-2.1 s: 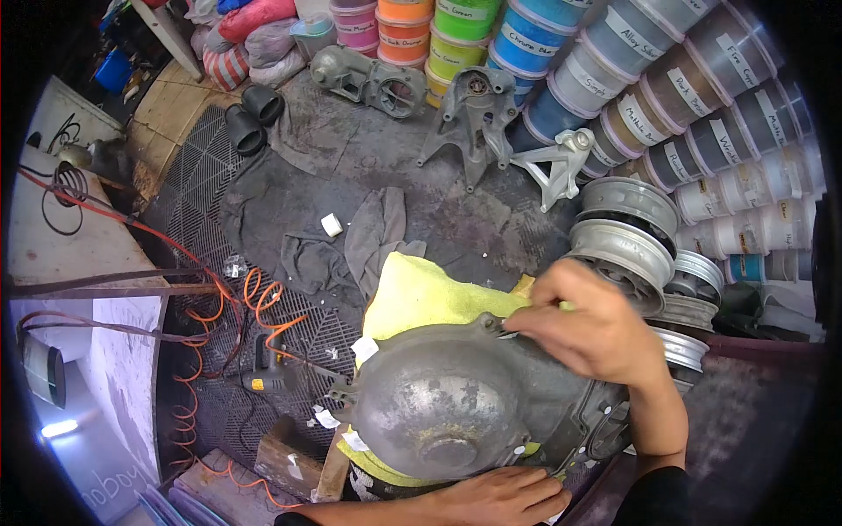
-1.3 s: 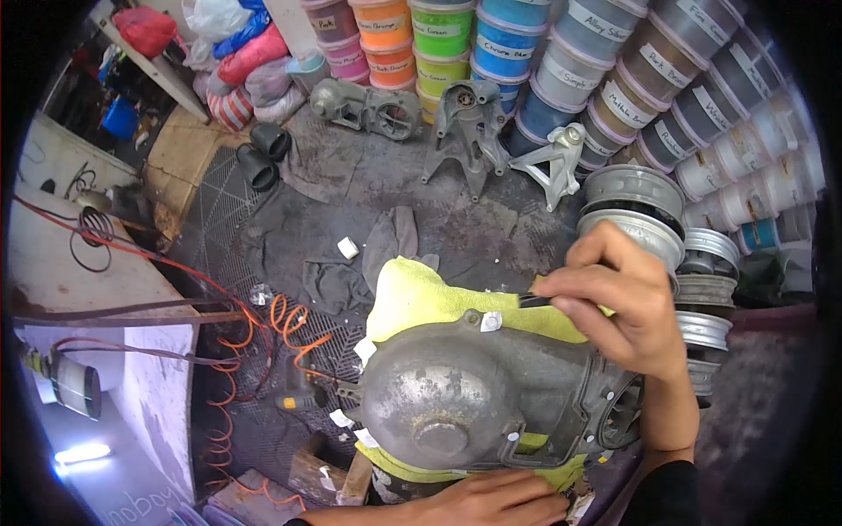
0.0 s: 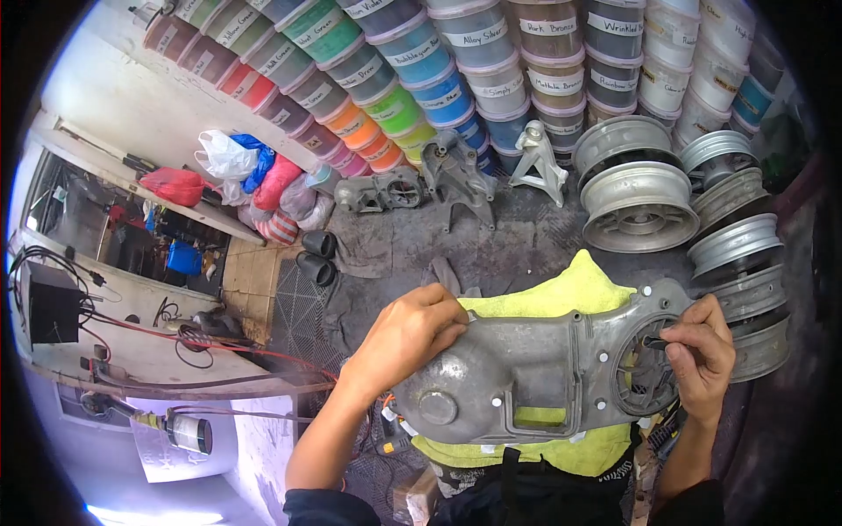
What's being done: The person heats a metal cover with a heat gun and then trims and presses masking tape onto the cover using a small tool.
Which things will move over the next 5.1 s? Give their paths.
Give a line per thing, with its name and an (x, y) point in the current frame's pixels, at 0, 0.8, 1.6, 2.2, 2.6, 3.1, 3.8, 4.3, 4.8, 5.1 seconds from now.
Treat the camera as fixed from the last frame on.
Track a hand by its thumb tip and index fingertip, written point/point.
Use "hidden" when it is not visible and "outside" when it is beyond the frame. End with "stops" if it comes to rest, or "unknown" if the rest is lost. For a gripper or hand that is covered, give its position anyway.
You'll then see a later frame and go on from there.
small dark flat trimming tool: (654, 343) (643, 349) (640, 346) (492, 318) (482, 311) (502, 297) (471, 320) (519, 294) (673, 343) (727, 364)
left hand: (459, 331)/(459, 320) (444, 339)/(440, 330) (435, 329)/(429, 326) (365, 359)/(352, 359) (364, 373)/(359, 376) (373, 386)/(370, 385) (371, 400)/(373, 402) (370, 424)/(370, 420) (369, 433)/(368, 418) (368, 431)/(368, 426)
right hand: (664, 350)/(664, 333) (653, 358)/(654, 342) (647, 356)/(650, 339) (513, 327)/(503, 310) (498, 310)/(493, 300) (515, 298)/(509, 287) (485, 322)/(483, 311) (532, 302)/(532, 289) (675, 360)/(685, 337) (727, 376)/(739, 355)

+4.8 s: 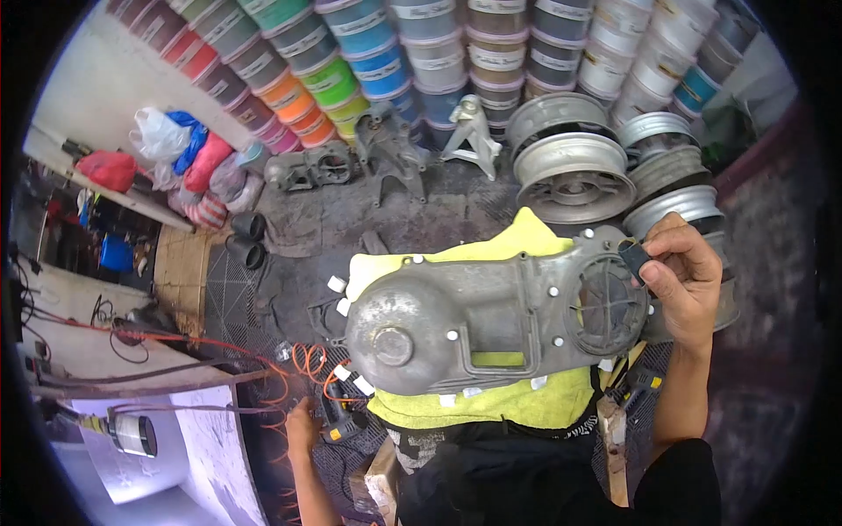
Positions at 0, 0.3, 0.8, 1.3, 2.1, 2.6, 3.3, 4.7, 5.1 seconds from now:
grey metal engine cover: (497, 318) (497, 318) (497, 318) (495, 307) (485, 288) (485, 291) stops
small dark flat trimming tool: (635, 259) (692, 280) (719, 298) (704, 311) (612, 313) (597, 319) (619, 323) (597, 314) (596, 322)
left hand: (315, 417)/(312, 400) (314, 413)/(314, 408) (307, 388)/(306, 388) (521, 396)/(518, 367) (508, 363)/(493, 347) stops
right hand: (641, 275)/(647, 253) (695, 291)/(701, 271) (722, 309)/(727, 290) (707, 315)/(709, 299) (618, 319)/(621, 306) (602, 324)/(606, 317) (622, 329)/(629, 316) (615, 320)/(610, 306) (614, 325)/(606, 312)

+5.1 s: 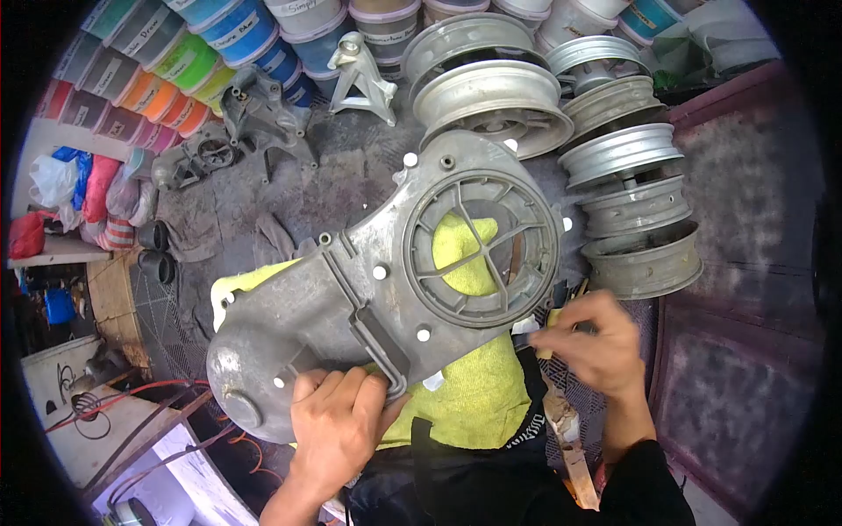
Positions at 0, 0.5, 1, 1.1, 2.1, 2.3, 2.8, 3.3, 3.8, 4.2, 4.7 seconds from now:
small dark flat trimming tool: (522, 341) (514, 343) (554, 332) (557, 330) (547, 325) (537, 322) (541, 325) (555, 325) (539, 327) (542, 329) (524, 337)
right hand: (551, 341)/(537, 330) (546, 347)/(531, 336) (561, 339)/(568, 322) (561, 340)/(569, 323) (552, 337)/(563, 325) (547, 332)/(555, 323) (550, 338)/(559, 325) (563, 334)/(573, 321) (549, 335)/(553, 318) (546, 340)/(548, 322) (543, 345)/(544, 328)

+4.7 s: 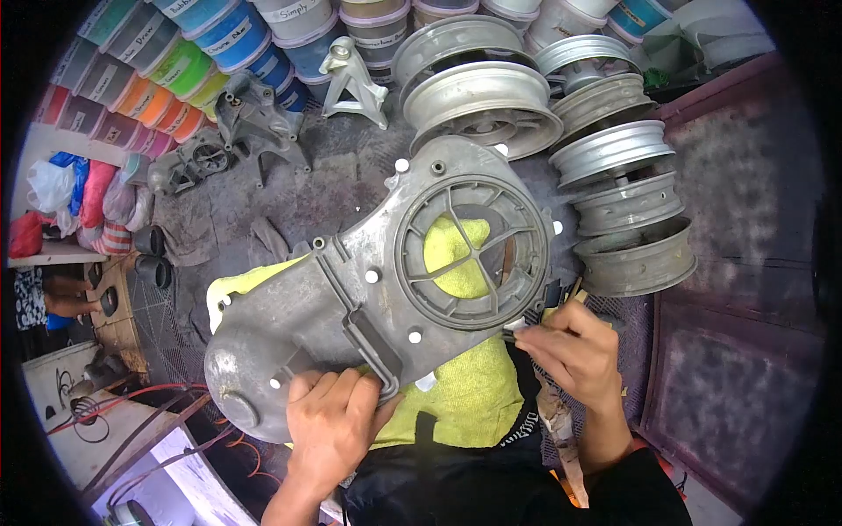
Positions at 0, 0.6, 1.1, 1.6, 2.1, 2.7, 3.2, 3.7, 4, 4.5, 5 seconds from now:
grey metal engine cover: (372, 297) (374, 293) (372, 294) (335, 311) (363, 292) (375, 279) stops
small dark flat trimming tool: (510, 335) (531, 329) (527, 324) (530, 316) (561, 314) (544, 313) (533, 317) (548, 322) (555, 315) (542, 317) (517, 325)
left hand: (398, 402)/(366, 399) (395, 404)/(365, 401) (392, 403)/(370, 401) (389, 396)/(366, 377) (398, 402)/(365, 402) (396, 399)/(361, 391) (397, 401)/(365, 388) stops
right hand: (530, 343)/(529, 326) (535, 338)/(540, 321) (532, 336)/(540, 319) (546, 315)/(547, 312) (565, 324)/(569, 310) (546, 322)/(557, 310) (537, 326)/(549, 311) (551, 328)/(566, 314) (551, 326)/(564, 313) (551, 326)/(562, 313) (540, 335)/(547, 317)

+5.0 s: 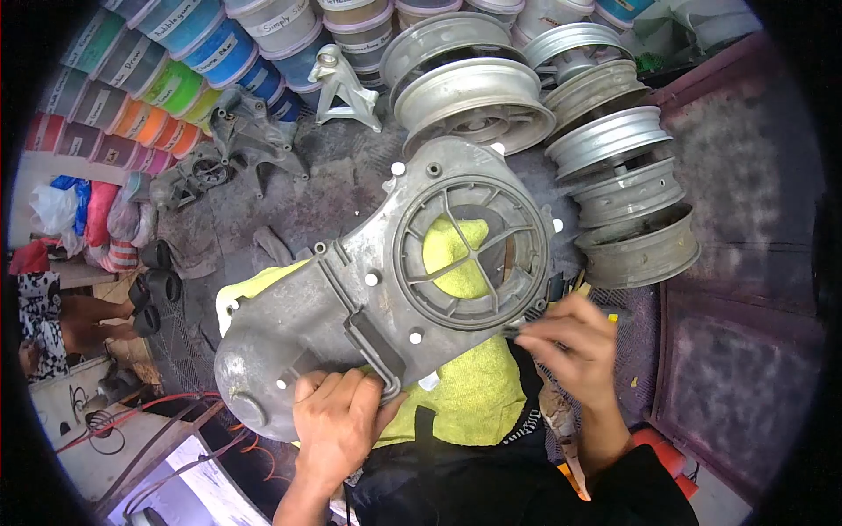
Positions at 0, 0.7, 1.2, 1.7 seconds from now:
small dark flat trimming tool: (510, 333) (512, 336) (591, 308) (561, 334)
right hand: (533, 341)/(539, 325) (534, 342)/(537, 327) (600, 307)/(606, 296) (534, 339)/(544, 319)

